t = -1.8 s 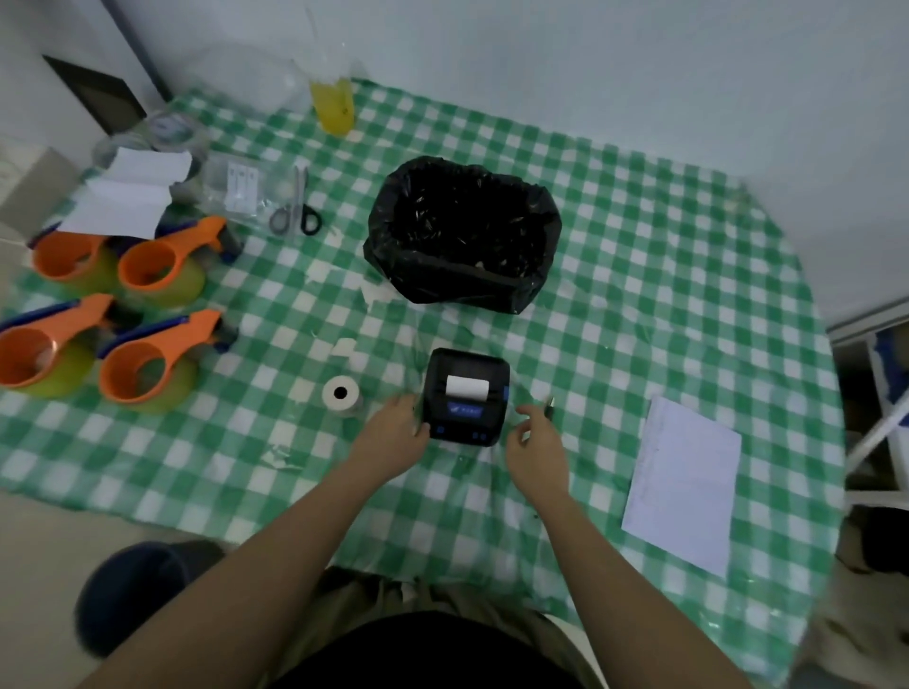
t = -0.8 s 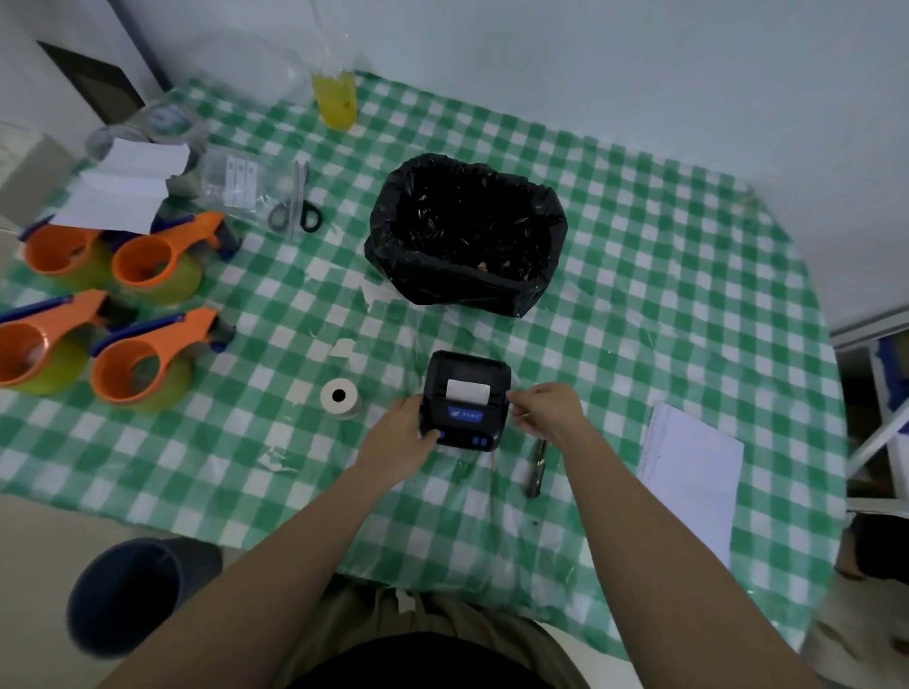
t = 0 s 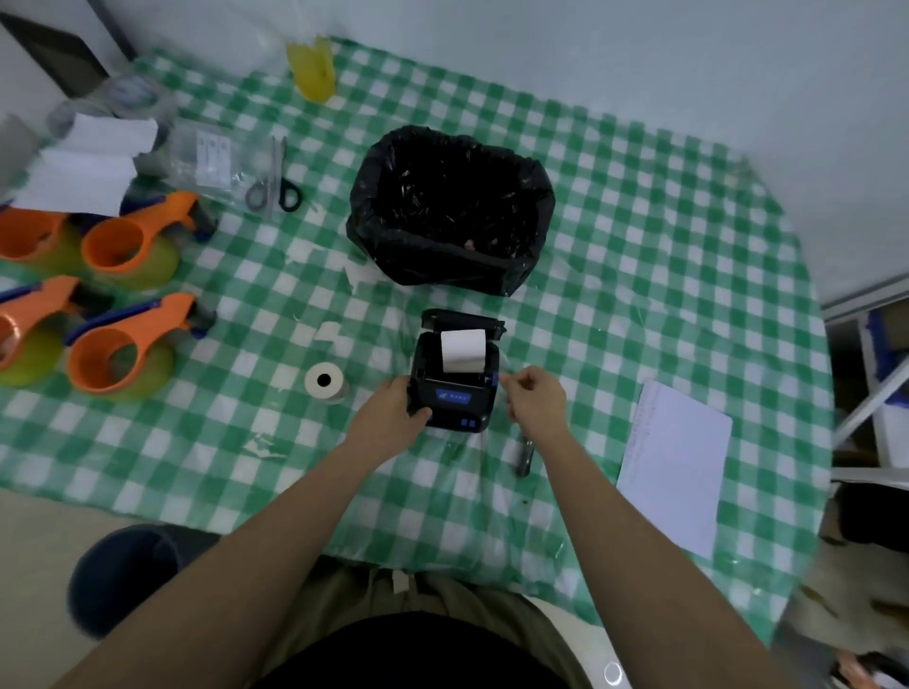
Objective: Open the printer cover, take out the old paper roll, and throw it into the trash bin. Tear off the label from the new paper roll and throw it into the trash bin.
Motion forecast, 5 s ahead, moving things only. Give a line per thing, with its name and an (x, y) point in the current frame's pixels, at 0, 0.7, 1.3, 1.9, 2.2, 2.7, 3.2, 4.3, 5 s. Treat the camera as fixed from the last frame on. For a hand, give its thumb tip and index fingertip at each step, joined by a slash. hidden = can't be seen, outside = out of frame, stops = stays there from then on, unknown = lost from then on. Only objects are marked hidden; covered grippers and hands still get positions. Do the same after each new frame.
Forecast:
nearly used-up white paper roll: (463, 351) (477, 252) (412, 197) stops
full white paper roll: (325, 381) (325, 381) (359, 357) (404, 325) (427, 315) (462, 317) (465, 324) stops
small red-bordered sticker label: hidden hidden hidden (396, 316) (422, 308) (452, 306) (450, 317) (457, 320) (459, 318)
left hand: (428, 408)/(416, 386) (396, 332)/(390, 310) (346, 407)/(331, 362) (387, 329)/(391, 300) (409, 317)/(420, 282) (436, 314)/(442, 304) (445, 318)/(435, 324) (451, 333)/(453, 322) (447, 319)/(455, 313)
right hand: (506, 376)/(513, 390) (498, 253)/(497, 257) (417, 293)/(409, 285) (407, 342)/(400, 300) (423, 341)/(425, 301) (450, 338)/(457, 300) (452, 345)/(461, 306) (459, 348)/(465, 312) (460, 354)/(463, 312)

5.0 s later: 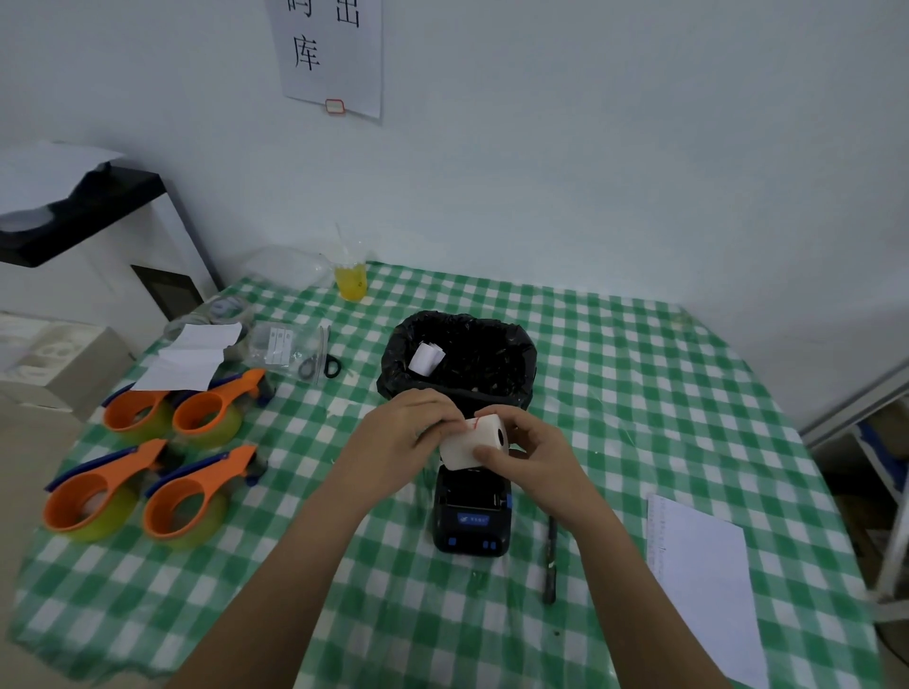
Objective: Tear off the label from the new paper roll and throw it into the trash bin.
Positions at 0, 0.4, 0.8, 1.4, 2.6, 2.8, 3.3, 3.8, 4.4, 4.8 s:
full white paper roll: (474, 442) (470, 444) (470, 443) (466, 445) (461, 447) (464, 445) (482, 387) (515, 360) (506, 363) (502, 382)
small red-bordered sticker label: (470, 425) (467, 426) (465, 425) (457, 425) (449, 413) (452, 410) (451, 350) (466, 358) (462, 358) (459, 357)
left hand: (462, 423)/(467, 424) (451, 417)/(457, 422) (450, 415)/(458, 422) (445, 409)/(455, 416) (441, 398)/(448, 408) (441, 394)/(448, 403) (446, 345)/(442, 351) (460, 347)/(461, 355) (482, 331)/(489, 328) (497, 390)/(497, 358)
right hand: (474, 452)/(473, 423) (473, 458)/(472, 422) (474, 462)/(473, 420) (475, 468)/(470, 420) (467, 469)/(468, 427) (469, 465)/(469, 425) (484, 407)/(491, 376) (513, 373)/(525, 353) (508, 375)/(516, 356) (505, 393)/(506, 373)

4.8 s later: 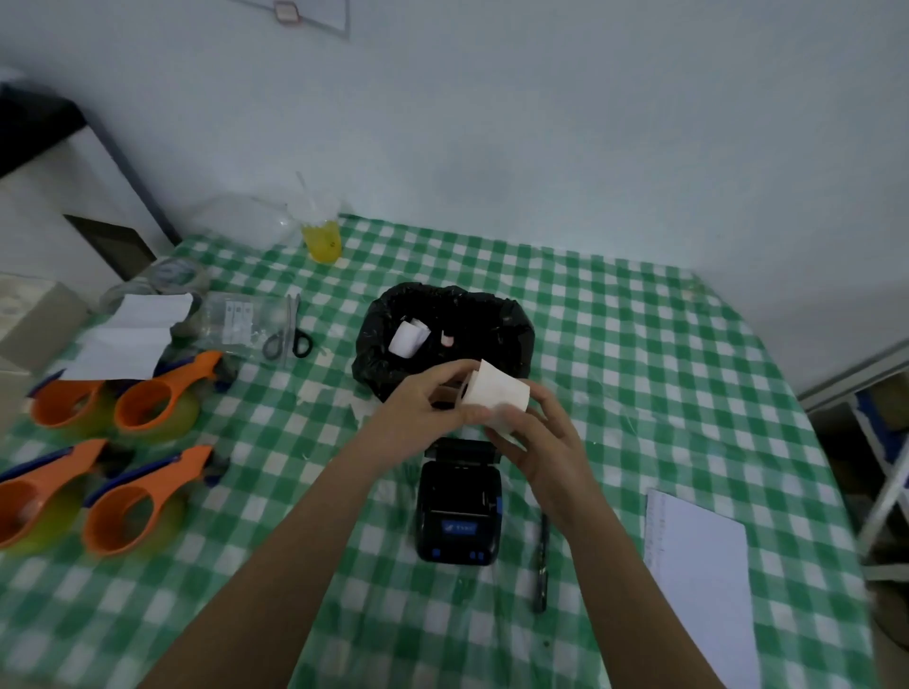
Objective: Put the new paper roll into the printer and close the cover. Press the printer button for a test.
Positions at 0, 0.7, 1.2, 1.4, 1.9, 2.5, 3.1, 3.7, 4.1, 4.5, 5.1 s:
full white paper roll: (496, 395) (463, 483) (457, 488) (458, 488) (457, 487) (460, 490) (462, 506) stops
left hand: (489, 407)/(491, 363) (429, 504)/(429, 461) (414, 490)/(421, 459) (414, 481)/(423, 455) (417, 482)/(426, 457) (423, 470)/(443, 434) (419, 501)/(437, 484) (436, 485)/(414, 473) (428, 488)/(414, 480) (436, 554)/(427, 508) (435, 552)/(428, 507)
right hand: (500, 410)/(501, 386) (470, 503)/(479, 469) (474, 502)/(472, 480) (474, 506)/(473, 488) (468, 506)/(466, 509) (472, 516)/(470, 516) (488, 470)/(499, 476) (486, 491)/(512, 499) (499, 506)/(505, 522) (507, 545)/(500, 542) (517, 556)/(505, 548)

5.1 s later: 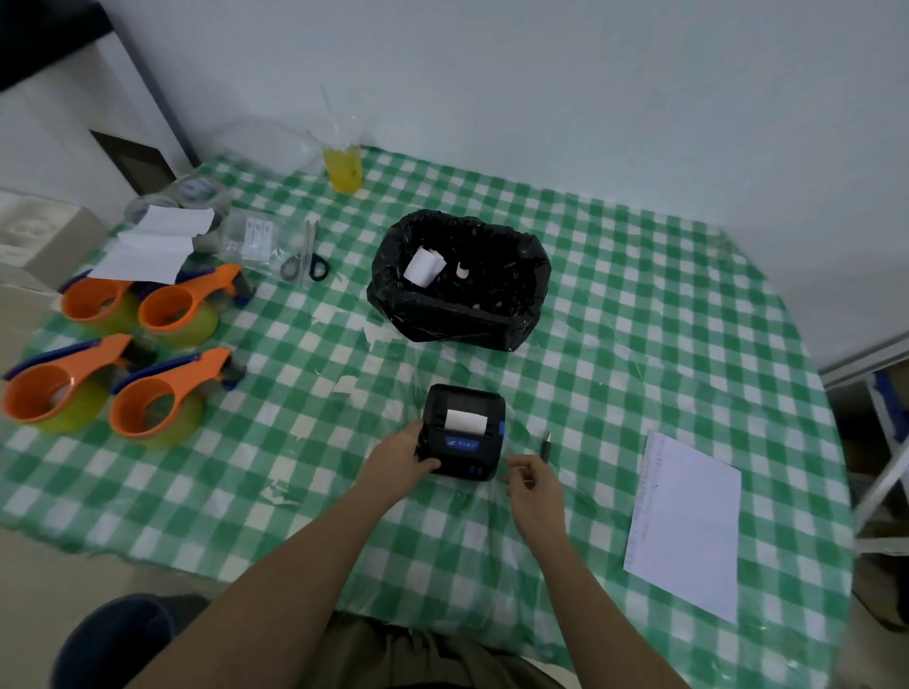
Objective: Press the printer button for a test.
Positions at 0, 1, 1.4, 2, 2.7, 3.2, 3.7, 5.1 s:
left hand: (437, 462)/(433, 423) (436, 462)/(431, 430) (436, 463)/(430, 431) (435, 463)/(433, 429) (437, 464)/(432, 428) (437, 464)/(434, 427) (430, 466)/(432, 424) (400, 457)/(404, 445)
right hand: (515, 474)/(504, 465) (513, 470)/(505, 467) (511, 468)/(501, 463) (507, 471)/(498, 465) (505, 474)/(498, 466) (500, 478)/(498, 468) (489, 474)/(498, 461) (498, 477)/(497, 467)

